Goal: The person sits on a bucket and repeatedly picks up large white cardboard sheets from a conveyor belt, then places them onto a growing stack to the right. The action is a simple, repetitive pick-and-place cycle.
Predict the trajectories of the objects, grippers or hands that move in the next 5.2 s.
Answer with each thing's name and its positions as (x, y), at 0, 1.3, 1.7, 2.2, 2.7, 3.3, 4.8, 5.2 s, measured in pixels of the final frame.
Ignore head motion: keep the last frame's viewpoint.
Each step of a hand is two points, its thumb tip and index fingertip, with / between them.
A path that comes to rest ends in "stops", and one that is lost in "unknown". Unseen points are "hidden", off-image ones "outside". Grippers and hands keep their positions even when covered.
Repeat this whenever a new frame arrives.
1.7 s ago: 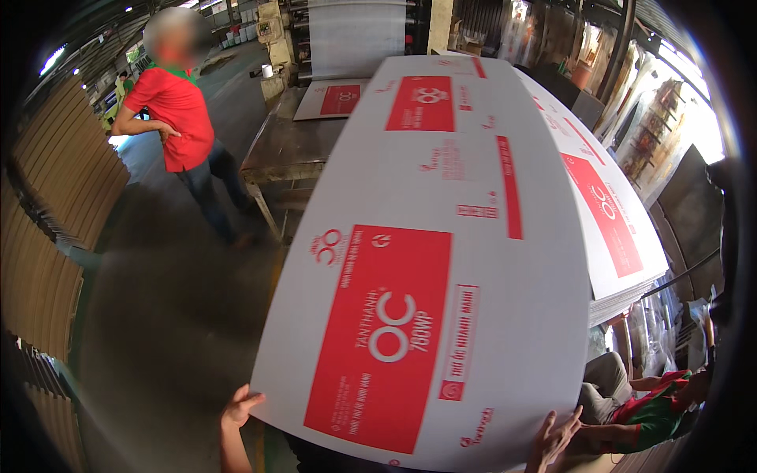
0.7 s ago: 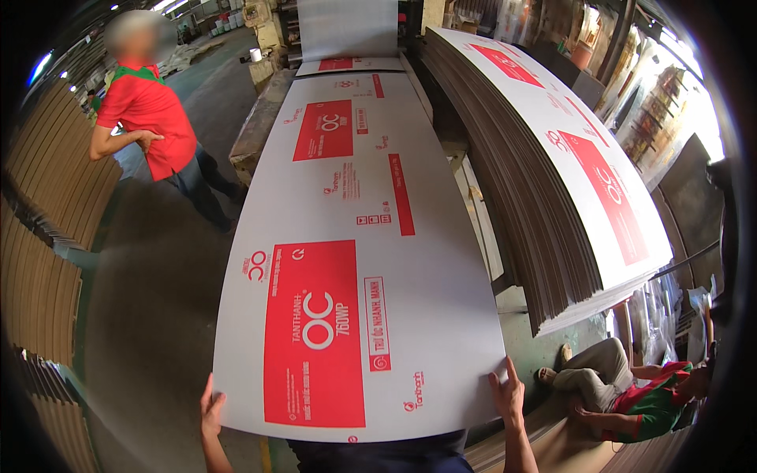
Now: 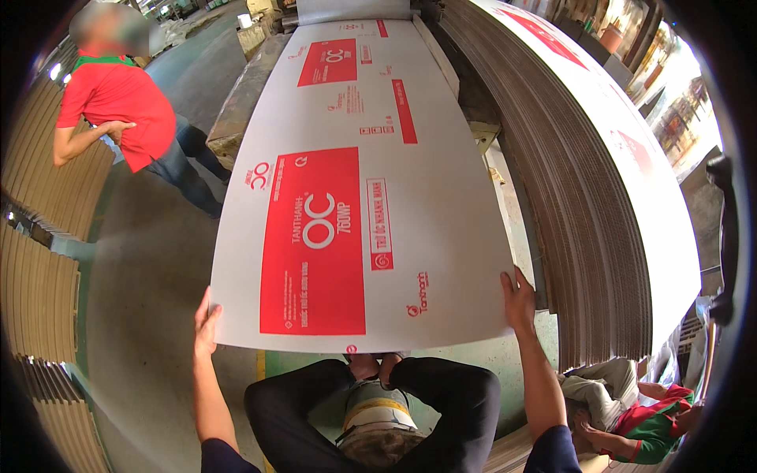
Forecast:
white cardboard sheet with red print: (355, 142) (357, 52) (357, 52) (357, 52) (357, 52) (357, 52) hidden hidden
white cardboard sheet with red print: (597, 95) (604, 108) (607, 109) (575, 154) (405, 248) (369, 301) (367, 258) (396, 72)
left hand: (221, 305)/(213, 286) (358, 368)/(361, 362) (387, 373)/(390, 364) (379, 324)/(389, 309) (244, 398)/(235, 369) (227, 428)/(214, 403) (179, 341)/(183, 334) (269, 303)/(275, 307)
right hand: (504, 274)/(512, 265) (621, 307)/(633, 282) (642, 299)/(648, 259) (616, 358)/(641, 347) (531, 395)/(575, 386) (509, 407)/(532, 390) (521, 316)/(533, 316) (542, 271)/(555, 256)

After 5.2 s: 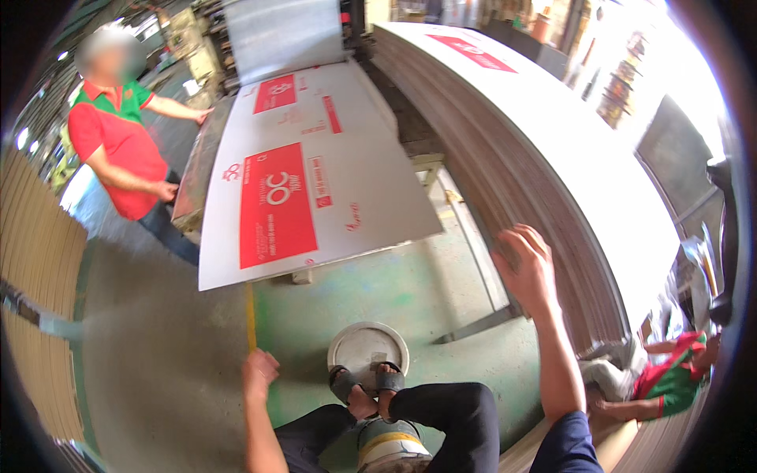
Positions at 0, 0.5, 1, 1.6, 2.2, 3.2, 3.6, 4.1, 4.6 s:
white cardboard sheet with red print: (544, 104) (529, 96) (548, 91) (437, 218) (288, 271) (296, 200) (295, 189) (288, 163) (288, 112)
left hand: (257, 358)/(263, 360) (360, 401)/(362, 395) (489, 328)/(495, 311) (274, 430)/(274, 411) (243, 469)/(229, 449) (219, 393)/(216, 381) (210, 358)/(207, 348) (183, 341)/(182, 341) (353, 405)/(357, 400)
right hand: (502, 258)/(510, 240) (589, 272)/(596, 244) (585, 300)/(582, 268) (604, 374)/(600, 373) (503, 363)/(516, 374) (484, 304)/(494, 314) (469, 270)/(482, 285) (440, 220)/(462, 221) (590, 284)/(602, 259)

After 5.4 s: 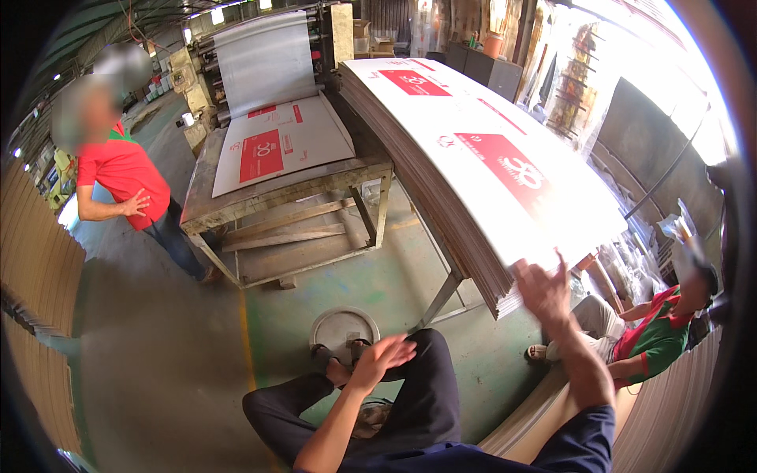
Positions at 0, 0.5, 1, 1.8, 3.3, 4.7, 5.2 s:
white cardboard sheet with red print: (473, 121) (440, 165) (300, 227) (268, 223) (215, 140) stops
white cardboard sheet with red print: hidden (468, 107) (468, 107) (468, 107) (468, 107) (448, 157) (330, 211)
left hand: (395, 344)/(404, 337) (314, 344)/(318, 344) (236, 428)/(238, 423) (229, 439)/(213, 421) (275, 363)/(282, 367) (370, 327)/(378, 322) (248, 417)/(246, 408)
right hand: (526, 273)/(517, 262) (588, 300)/(603, 292) (492, 342)/(504, 351) (483, 351)/(496, 361) (489, 232)/(492, 215) (514, 334)/(521, 304) (517, 363)/(543, 355)

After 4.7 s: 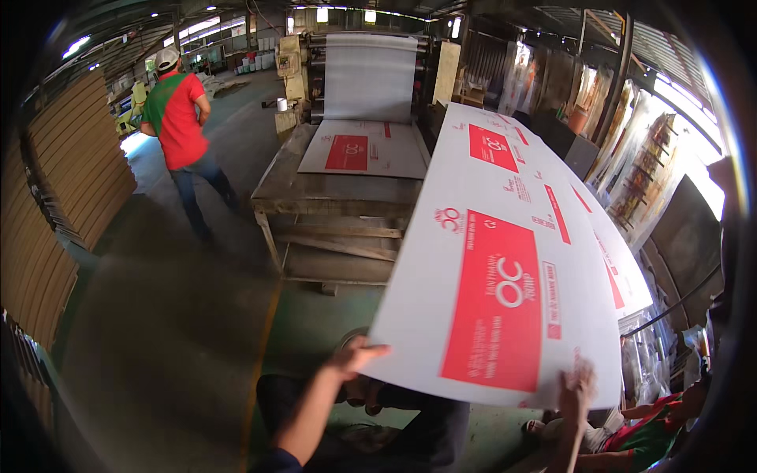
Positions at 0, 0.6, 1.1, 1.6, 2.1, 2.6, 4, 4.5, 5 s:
white cardboard sheet with red print: (515, 219) (407, 235) (353, 261) (360, 247) (362, 210) (361, 191) (368, 143) stops
white cardboard sheet with red print: (601, 236) (601, 236) (601, 236) (601, 236) (601, 236) (601, 236) (546, 188) (504, 226) (384, 217)
left hand: (401, 349)/(407, 347) (246, 392)/(247, 384) (222, 425)/(212, 406) (216, 400)/(209, 388) (225, 341)/(221, 333) (209, 288)/(207, 294) (393, 394)/(398, 389) (337, 376)/(342, 371) (220, 388)/(214, 370)
right hand: (522, 396)/(538, 369) (515, 425)/(541, 424) (479, 418)/(497, 418) (478, 409)/(491, 417) (469, 343)/(478, 356) (457, 291)/(470, 305) (576, 334)/(575, 320) (592, 413)/(602, 408) (509, 397)/(513, 414)

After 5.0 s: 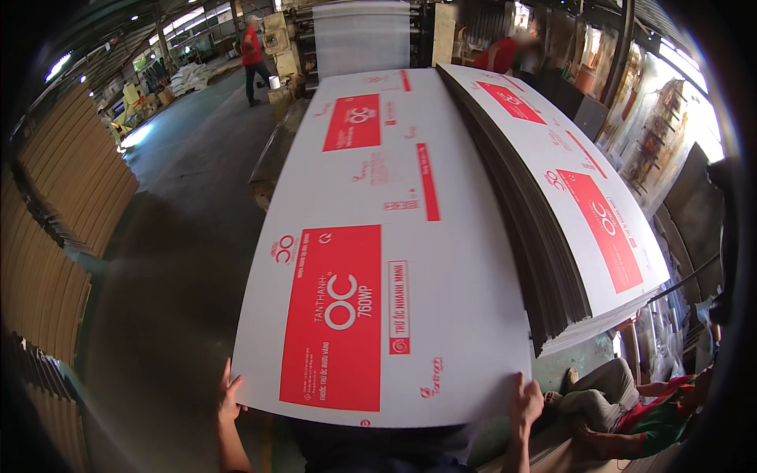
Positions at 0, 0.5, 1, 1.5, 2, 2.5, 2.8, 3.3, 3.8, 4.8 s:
white cardboard sheet with red print: (378, 203) (363, 241) (367, 212) (368, 176) (364, 172) (363, 140) (363, 140) (363, 140) (363, 140) hidden
white cardboard sheet with red print: (558, 148) (558, 148) (558, 148) (558, 148) (558, 148) (558, 148) (536, 153) (542, 149) (533, 149) (360, 212)
left hand: (238, 378)/(232, 360) (242, 414)/(232, 397) (238, 380)/(231, 365) (248, 318)/(242, 307) (240, 280)/(245, 276) (285, 325)/(293, 330) (348, 371)/(351, 368) (391, 362)/(394, 356) (460, 317)/(468, 309) (242, 369)/(232, 348)
right hand: (521, 375)/(525, 392) (509, 395)/(511, 412) (500, 371)/(502, 387) (487, 304)/(488, 321) (486, 274)/(487, 296) (483, 281)/(489, 270) (571, 297)/(580, 287) (589, 296)/(601, 269) (551, 295)/(546, 262) (487, 346)/(508, 340)

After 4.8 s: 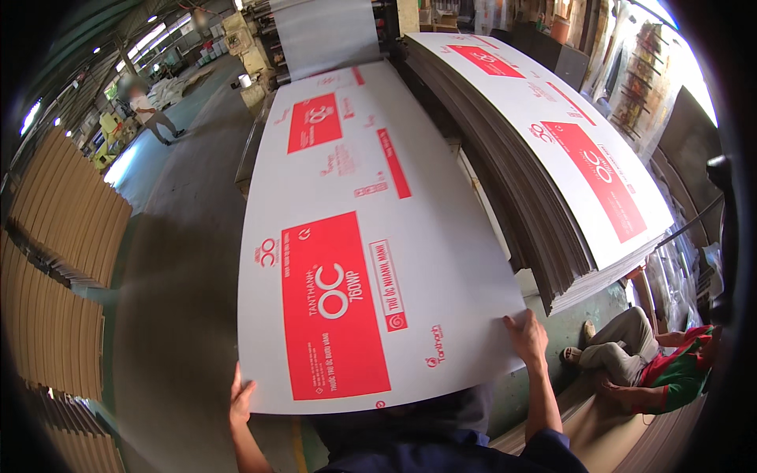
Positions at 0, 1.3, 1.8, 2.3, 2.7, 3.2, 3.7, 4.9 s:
white cardboard sheet with red print: (349, 195) (340, 151) (337, 131) (320, 106) stops
white cardboard sheet with red print: (538, 104) (538, 104) (538, 104) (538, 104) (546, 111) (513, 163) (398, 199) (355, 207)
left hand: (254, 381)/(241, 360) (235, 294)/(228, 281) (213, 251)/(205, 254) (350, 364)/(353, 361) (447, 351)/(450, 342) (407, 328)/(414, 329) (288, 391)/(286, 375) (260, 379)/(251, 362)
right hand: (507, 321)/(527, 310) (488, 240)/(490, 238) (465, 189)/(483, 183) (609, 260)/(617, 240) (578, 288)/(582, 263) (564, 350)/(574, 324) (575, 359)/(578, 356) (517, 328)/(524, 338)

